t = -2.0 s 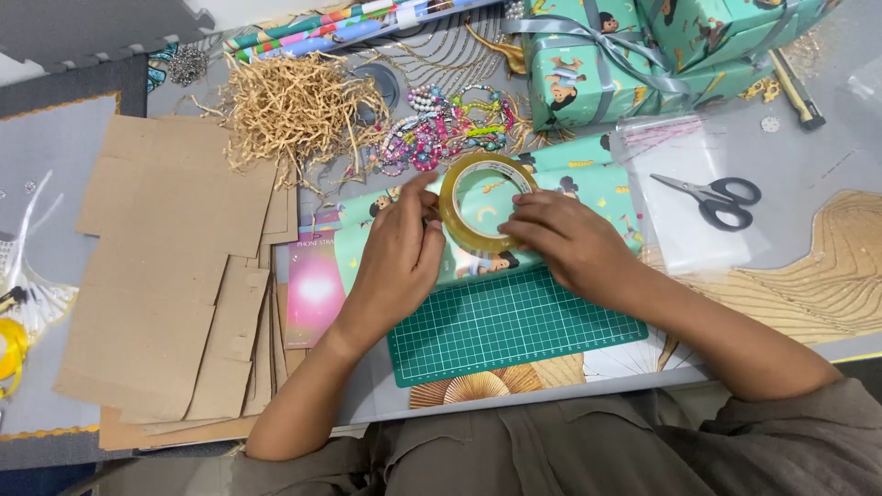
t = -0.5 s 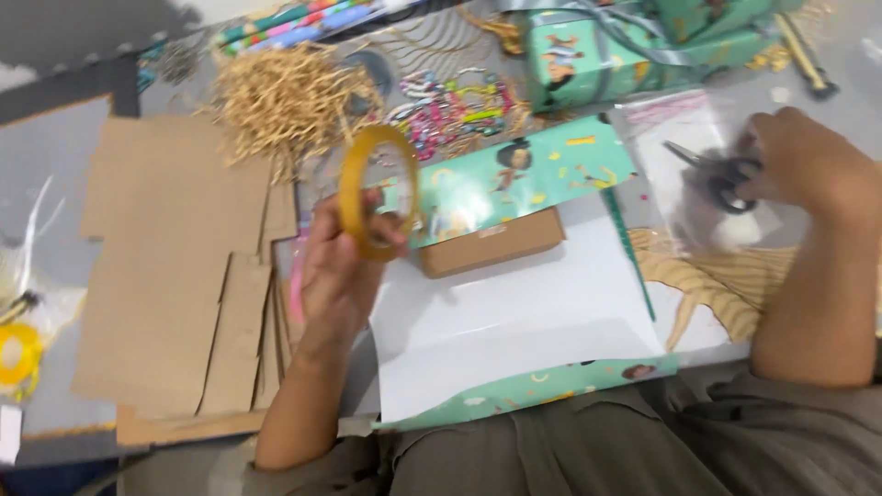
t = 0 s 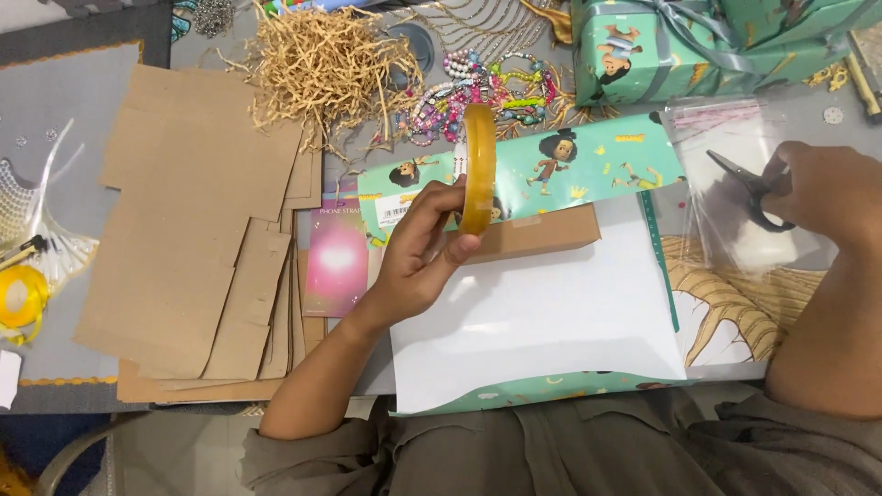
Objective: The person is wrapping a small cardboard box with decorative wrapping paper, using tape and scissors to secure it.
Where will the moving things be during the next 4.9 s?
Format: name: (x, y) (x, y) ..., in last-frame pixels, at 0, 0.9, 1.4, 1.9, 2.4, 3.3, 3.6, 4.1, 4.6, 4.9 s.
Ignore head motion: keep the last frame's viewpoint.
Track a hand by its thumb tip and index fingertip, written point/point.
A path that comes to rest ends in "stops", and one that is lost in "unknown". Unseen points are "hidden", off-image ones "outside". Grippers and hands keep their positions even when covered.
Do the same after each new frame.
roll of clear yellowish tape: (475, 169) (470, 139) (471, 146) (486, 156) (520, 195) (514, 208) (499, 189) (506, 190) stops
black-handled scissors: (758, 186) (771, 212) (561, 154) (570, 162) (626, 79) (624, 64) (678, 152) (601, 163) (610, 167) (780, 129)
left hand: (472, 236)/(479, 200) (508, 190)/(502, 160) (510, 191)/(501, 157) (523, 205)/(514, 172) (527, 221)/(528, 143) (560, 187)/(592, 154) (529, 157)/(558, 120) (538, 158)/(563, 119) (544, 172)/(572, 114) (534, 166)/(559, 90)
right hand: (772, 205)/(774, 185) (750, 231)/(741, 160) (531, 171)/(563, 135) (542, 160)/(565, 133) (605, 138)/(593, 87) (599, 125)/(591, 67) (672, 205)/(653, 129) (622, 189)/(600, 171) (629, 193)/(610, 177) (772, 171)/(802, 106)

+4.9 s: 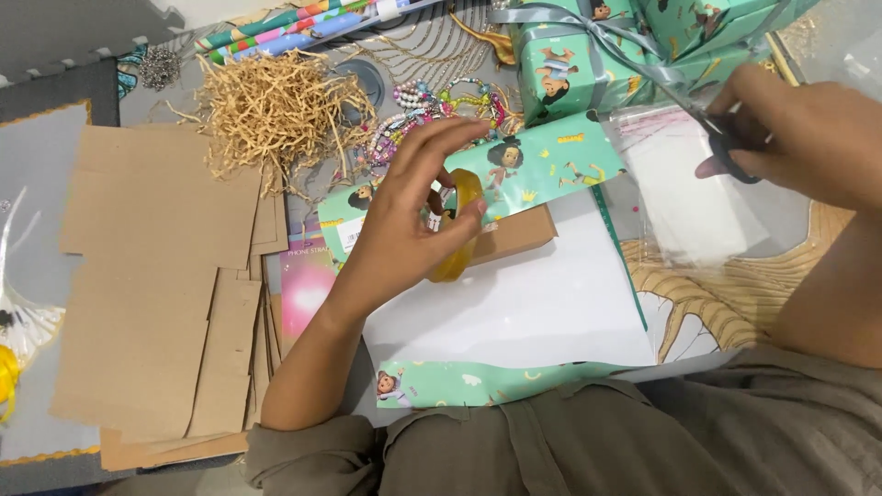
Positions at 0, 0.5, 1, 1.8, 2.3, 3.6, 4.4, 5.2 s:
roll of clear yellowish tape: (456, 225) (449, 219) (536, 269) (672, 184) stops
black-handled scissors: (712, 130) (733, 175) (723, 169) stops
mint green cartoon wrapping paper: (492, 271) (492, 271) (492, 271) (491, 277) (492, 270) (487, 238) (482, 244) (481, 243)
left hand: (478, 199)/(490, 128) (456, 212)/(440, 108) (526, 274)/(520, 169) (479, 227)/(489, 160) (449, 238)/(487, 184) (452, 229)/(431, 137) (446, 218)/(440, 126) (476, 251)/(479, 183)
right hand: (710, 170)/(729, 107) (750, 185)/(714, 138) (581, 260)/(547, 239) (557, 372)/(562, 363) (553, 389)/(555, 365) (506, 193)/(493, 172) (506, 197)/(496, 171) (496, 170)/(499, 164)

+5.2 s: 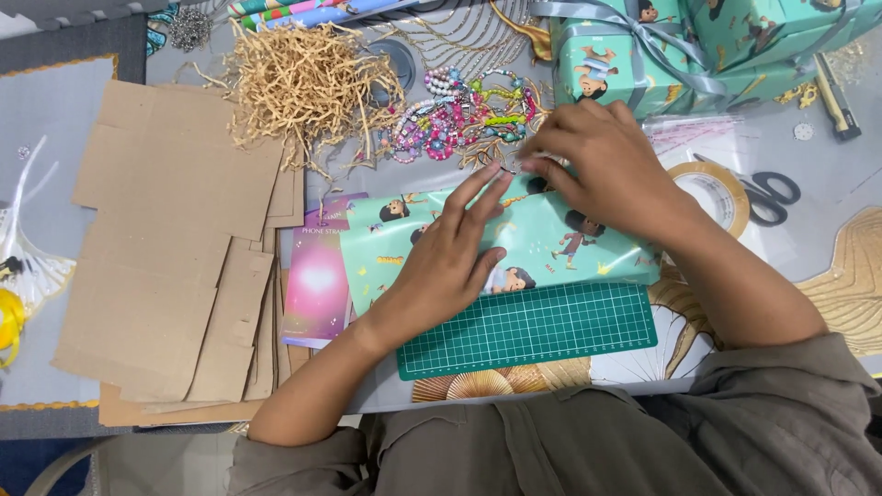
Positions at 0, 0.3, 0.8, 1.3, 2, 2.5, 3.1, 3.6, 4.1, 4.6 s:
left hand: (497, 247)/(511, 178) (501, 245)/(525, 199) (499, 246)/(528, 207) (493, 248)/(536, 216) (489, 253)/(541, 231) (524, 272)/(526, 233) (520, 274)/(526, 235) (520, 269)/(523, 234) (524, 271)/(520, 237) (422, 216)/(396, 156)
right hand: (526, 166)/(529, 161) (532, 181)/(499, 174) (537, 198)/(532, 200) (567, 169)/(553, 171) (549, 201)/(546, 205) (503, 193)/(494, 190) (510, 182)/(501, 200) (505, 186)/(505, 202) (531, 203)/(498, 184) (541, 267)/(510, 145)

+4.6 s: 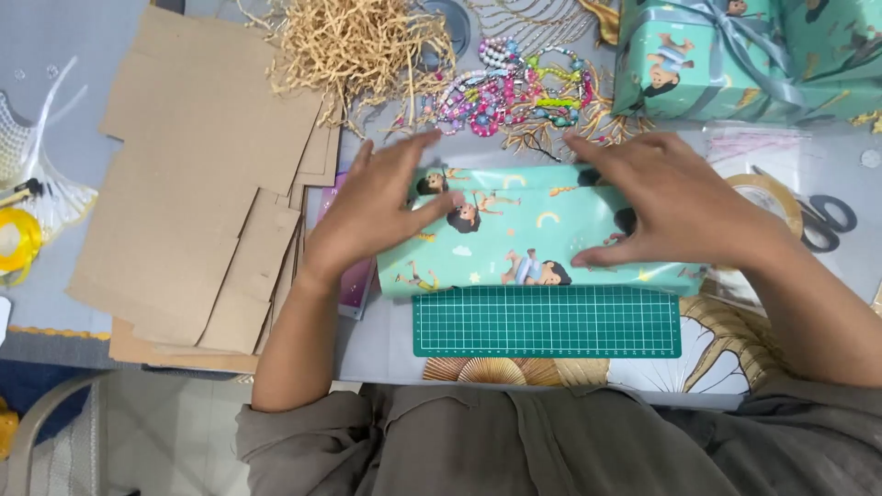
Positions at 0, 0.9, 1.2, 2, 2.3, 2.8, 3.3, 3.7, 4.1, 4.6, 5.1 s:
mint green cartoon wrapping paper: (537, 230) (528, 243) (517, 196) (519, 178) (521, 177) (520, 178) (517, 145) (521, 134) (525, 136) (524, 136) (516, 127)
left hand: (463, 198)/(442, 131) (411, 242)/(453, 173) (492, 219)/(444, 121) (457, 307)/(475, 297) (476, 307)/(488, 306) (493, 295)/(509, 231) (502, 255)/(524, 203) (495, 235)/(515, 190) (497, 236)/(513, 191) (505, 222)/(513, 189) (517, 219)/(555, 210)
right hand: (577, 267)/(564, 135) (564, 242)/(528, 257) (568, 163)/(554, 183) (545, 333)/(547, 307) (543, 348)/(541, 309) (554, 293)/(552, 261) (536, 240)/(529, 203) (521, 292)/(496, 290) (538, 278)/(534, 261) (582, 275)/(569, 264) (564, 271)/(559, 249)

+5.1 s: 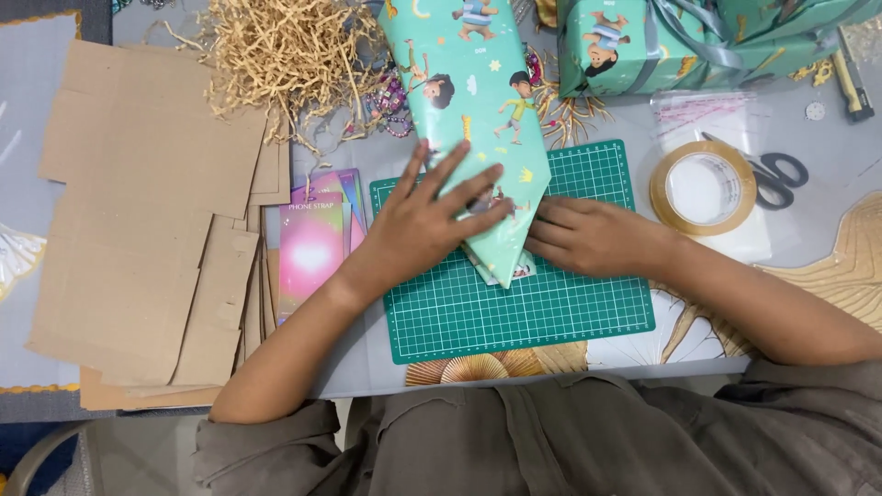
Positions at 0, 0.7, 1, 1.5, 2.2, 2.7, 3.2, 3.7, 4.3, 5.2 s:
left hand: (479, 213)/(514, 201) (484, 215)/(517, 190) (480, 227)/(485, 190) (484, 212)/(491, 173) (481, 209)/(504, 189) (493, 253)/(503, 194) (488, 232)/(511, 216) (498, 232)/(509, 195) (494, 223)/(525, 201) (498, 233)/(528, 220)
right hand: (533, 259)/(525, 238) (528, 217)/(522, 215) (541, 199)/(534, 194) (547, 186)/(539, 184) (549, 270)/(519, 263) (549, 209)/(538, 192) (534, 237)/(528, 224) (519, 282)/(520, 279) (559, 312)/(534, 291) (566, 272)/(550, 246)

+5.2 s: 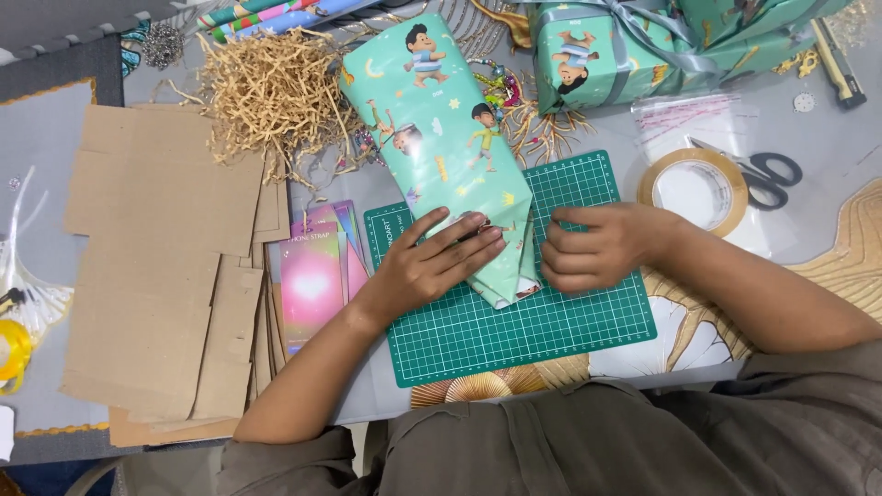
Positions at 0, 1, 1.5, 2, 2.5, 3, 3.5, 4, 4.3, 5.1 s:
mint green cartoon wrapping paper: (441, 154) (428, 153) (420, 148) (416, 143) (414, 146) (414, 148) (414, 148) (420, 164) (424, 167) (440, 177)
left hand: (481, 256)/(508, 242) (471, 233)/(493, 215) (471, 222)/(488, 207) (478, 228)/(502, 213) (481, 245)/(496, 215) (491, 254)/(497, 213) (480, 234)/(492, 210) (455, 224)/(467, 198) (471, 225)/(485, 199) (456, 252)/(461, 253)
right hand: (554, 289)/(537, 264) (531, 268)/(511, 259) (541, 284)/(517, 262) (481, 330)/(482, 286) (540, 253)/(525, 239) (537, 296)/(519, 281) (532, 258)/(520, 245) (528, 257)/(512, 294) (509, 268)/(504, 263) (539, 259)/(512, 244)

